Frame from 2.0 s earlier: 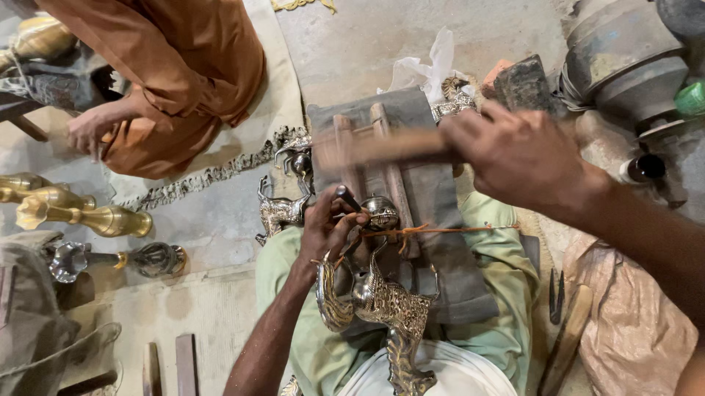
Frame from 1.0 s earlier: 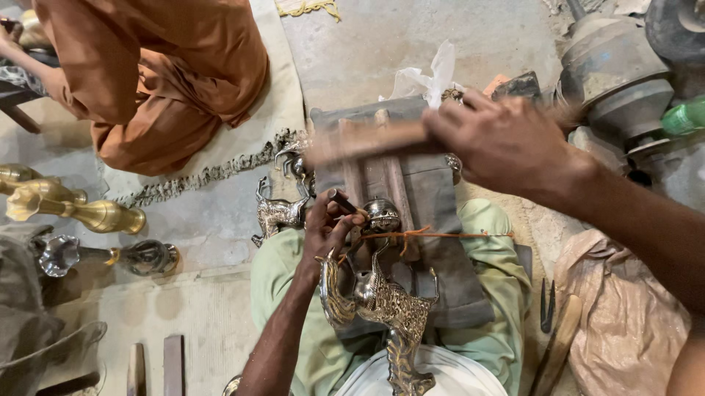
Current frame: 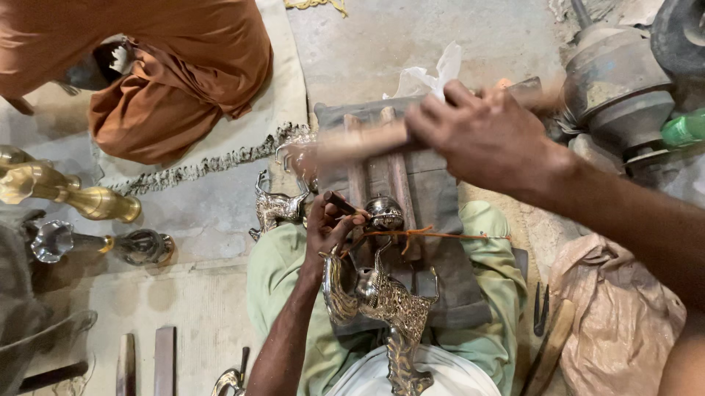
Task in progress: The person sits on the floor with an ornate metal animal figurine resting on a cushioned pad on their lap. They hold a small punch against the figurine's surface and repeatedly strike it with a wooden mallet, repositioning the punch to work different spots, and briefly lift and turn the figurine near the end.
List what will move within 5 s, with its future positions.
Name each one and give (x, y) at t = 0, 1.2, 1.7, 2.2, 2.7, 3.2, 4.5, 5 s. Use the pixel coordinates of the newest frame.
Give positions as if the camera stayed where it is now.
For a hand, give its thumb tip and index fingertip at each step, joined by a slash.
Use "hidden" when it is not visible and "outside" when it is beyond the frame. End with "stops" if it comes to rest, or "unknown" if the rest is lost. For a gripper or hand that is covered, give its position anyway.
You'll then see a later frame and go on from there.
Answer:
wooden mallet stick: (424, 130) (441, 147) (492, 131) (490, 151) (498, 158) (455, 136) (472, 129) (434, 133)
small metal punch: (345, 206) hidden (395, 188) (388, 182) (383, 183) (373, 185) (358, 192) (352, 196)
left hand: (355, 212)/(344, 194) (364, 198)/(350, 173) (396, 204)/(404, 165) (391, 206)/(393, 170) (383, 205)/(383, 171) (379, 206)/(379, 173) (369, 205)/(365, 175) (367, 206)/(357, 180)
right hand: (441, 130)/(427, 115) (458, 161)/(441, 130) (491, 178)/(506, 148) (518, 179)/(513, 143) (514, 170)/(501, 138) (492, 158)/(484, 124) (452, 137)/(438, 116) (441, 148)/(413, 114)

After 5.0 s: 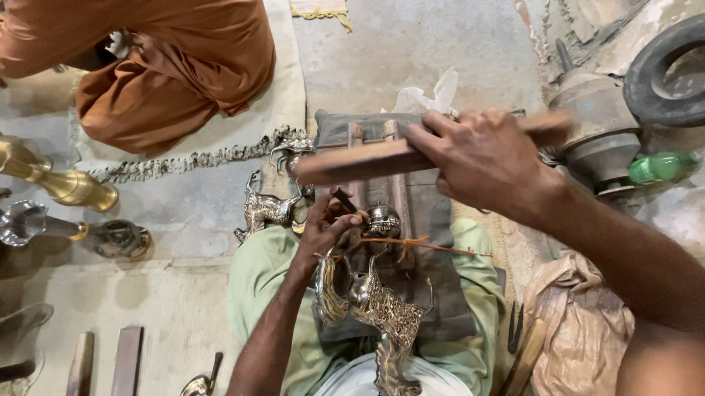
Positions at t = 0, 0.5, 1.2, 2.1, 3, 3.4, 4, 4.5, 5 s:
wooden mallet stick: (435, 148) (419, 154) (432, 145) (380, 134) (368, 171) (377, 159) (417, 198) (456, 217) (466, 187)
small metal punch: (347, 204) (342, 204) (341, 211) (302, 220) (327, 223) (348, 227) (363, 212) (382, 222) (381, 217)
ornate metal horse figurine: (384, 306) (384, 306) (384, 306) (384, 308) (383, 341) (390, 354) (388, 360) stops
left hand: (361, 214)/(353, 188) (360, 213)/(348, 186) (357, 214)/(344, 191) (309, 225)/(298, 207) (338, 223)/(331, 208) (366, 238)/(355, 216) (369, 239)/(370, 211) (381, 245)/(386, 206) (379, 240)/(384, 203)
right hand: (440, 163)/(416, 130) (429, 159)/(402, 130) (405, 159)/(404, 133) (385, 165)/(393, 127) (377, 202)/(376, 167) (390, 196)/(388, 138) (421, 249)/(433, 210) (478, 259)/(479, 220) (493, 223)/(496, 196)

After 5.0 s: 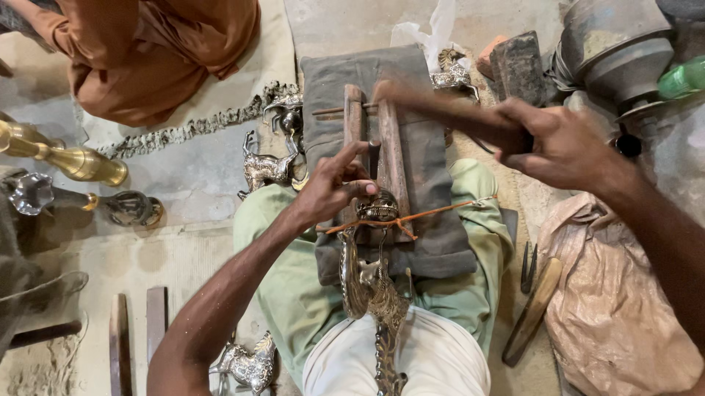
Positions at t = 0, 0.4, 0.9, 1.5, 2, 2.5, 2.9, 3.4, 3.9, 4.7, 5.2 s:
wooden mallet stick: (463, 119) (464, 125) (467, 147) (473, 149) (471, 148) (480, 139) (506, 141) (487, 154) (512, 137) (517, 146) (479, 181)
small metal punch: (373, 161) (374, 163) (377, 165) (382, 166) (387, 163) (397, 162) (399, 161) (398, 163) (399, 166) (401, 169) (404, 169)
left hand: (373, 184)/(376, 146) (374, 185)/(376, 148) (375, 186)/(378, 153) (379, 188)/(387, 151) (382, 186)/(390, 149) (395, 186)/(401, 143) (394, 184)/(400, 147) (395, 186)/(400, 149) (389, 190)/(405, 152) (391, 191)/(409, 155) (394, 189)/(410, 158)
right hand: (494, 155)/(496, 126) (492, 156)/(496, 135) (505, 173)/(503, 149) (499, 177)/(506, 159) (503, 178)/(513, 157) (497, 182)/(507, 148) (499, 192)/(506, 149) (503, 193)/(506, 164) (499, 191)/(515, 159) (499, 194)/(512, 168) (491, 218)/(505, 188)

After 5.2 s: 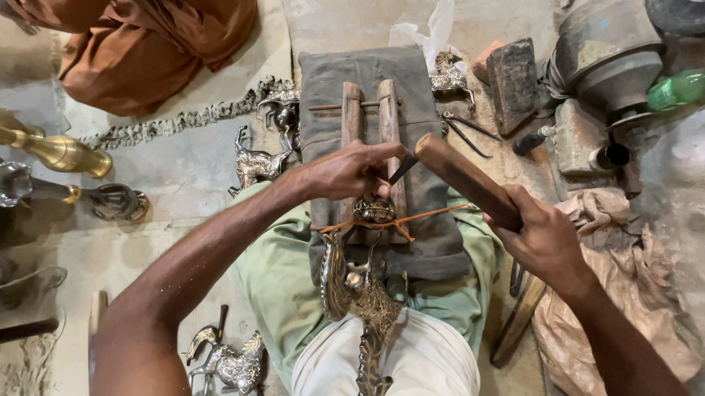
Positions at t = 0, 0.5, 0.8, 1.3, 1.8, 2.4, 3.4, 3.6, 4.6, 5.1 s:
wooden mallet stick: (474, 185) (484, 180) (483, 185) (523, 177) (485, 193) (511, 210) (530, 205) (487, 218) (508, 220) (518, 219)
small metal punch: (401, 171) (407, 169) (416, 174) (414, 172) (415, 175) (418, 178) (421, 180) (422, 180) (430, 182) (431, 183)
left hand: (390, 190)/(407, 159) (394, 192)/(417, 155) (396, 188)/(418, 161) (397, 190)/(412, 162) (394, 190)/(411, 166) (395, 195)/(419, 163) (398, 194)/(427, 167) (399, 194)/(425, 170) (409, 197)/(438, 165) (409, 199)/(438, 166)
right hand: (485, 222)/(499, 193) (489, 219)/(504, 193) (479, 228)/(493, 197) (500, 217)/(518, 184) (493, 238)/(502, 207) (499, 241)/(510, 211) (491, 248)/(509, 218) (486, 254)/(503, 220) (486, 250)/(504, 228) (489, 253)/(506, 236)

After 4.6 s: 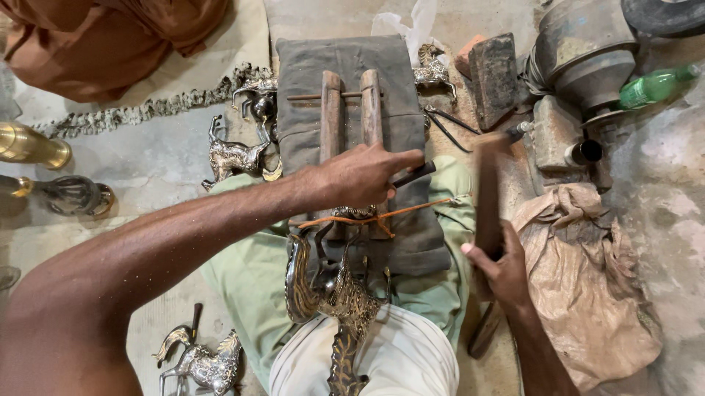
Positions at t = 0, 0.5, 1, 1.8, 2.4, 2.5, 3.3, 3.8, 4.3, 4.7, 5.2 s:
wooden mallet stick: (488, 215) (497, 214) (472, 220) (470, 227) (483, 235) (471, 225) (473, 225) (438, 265) (404, 281) (419, 273) (483, 191)
small metal punch: (412, 176) (413, 177) (412, 179) (413, 183) (413, 181) (413, 179) (414, 181) (390, 164) (356, 138) (349, 137) (364, 169)
ornate metal horse figurine: (349, 299) (349, 299) (349, 299) (349, 299) (349, 299) (349, 299) (349, 299) (347, 298) (347, 299) (359, 301) (364, 303)
left hand: (391, 192)/(420, 159) (391, 193)/(420, 160) (389, 193)/(415, 171) (387, 196)/(421, 171) (388, 193)/(424, 169) (387, 193)/(419, 171) (394, 199)/(425, 173) (320, 175)/(314, 134) (384, 169)/(371, 140) (366, 174)/(356, 140) (363, 198)/(365, 154)
right hand: (466, 245)/(484, 222) (469, 248)/(485, 230) (462, 258)/(477, 235) (458, 268)/(475, 247) (458, 264)/(476, 248) (458, 264)/(476, 244) (458, 266)/(474, 243) (420, 304)/(420, 265) (405, 309)/(387, 282) (413, 303)/(400, 274) (476, 237)/(490, 195)

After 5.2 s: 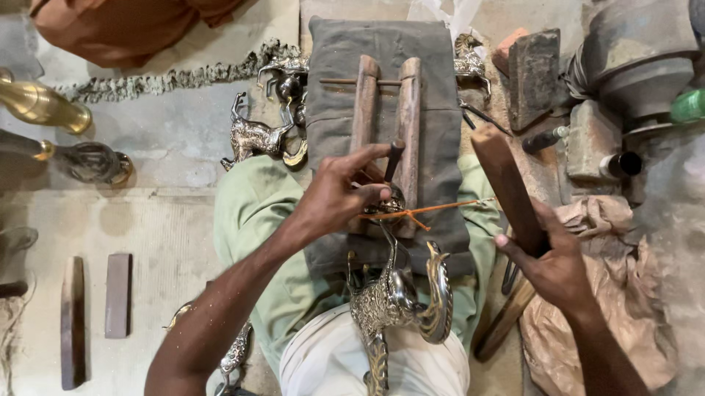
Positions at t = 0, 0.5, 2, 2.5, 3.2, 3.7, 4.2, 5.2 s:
wooden mallet stick: (512, 196) (492, 143) (497, 70) (486, 89) (484, 112) (475, 113) (465, 110) (463, 100)
small metal punch: (392, 163) (384, 175) (378, 183) (377, 182) (375, 190) (373, 191) (372, 190) (366, 192)
left hand: (389, 193)/(395, 147) (381, 199)/(381, 156) (374, 201)/(376, 164) (376, 203)/(375, 168) (379, 201)/(375, 167) (374, 205)/(372, 177) (376, 204)/(370, 180) (376, 207)/(367, 179)
right hand: (500, 243)/(519, 201) (535, 170)/(528, 131) (537, 126)/(533, 75) (528, 115)/(516, 65) (535, 111)/(504, 73) (533, 110)/(497, 72) (522, 109)/(480, 69) (506, 106)/(471, 68)

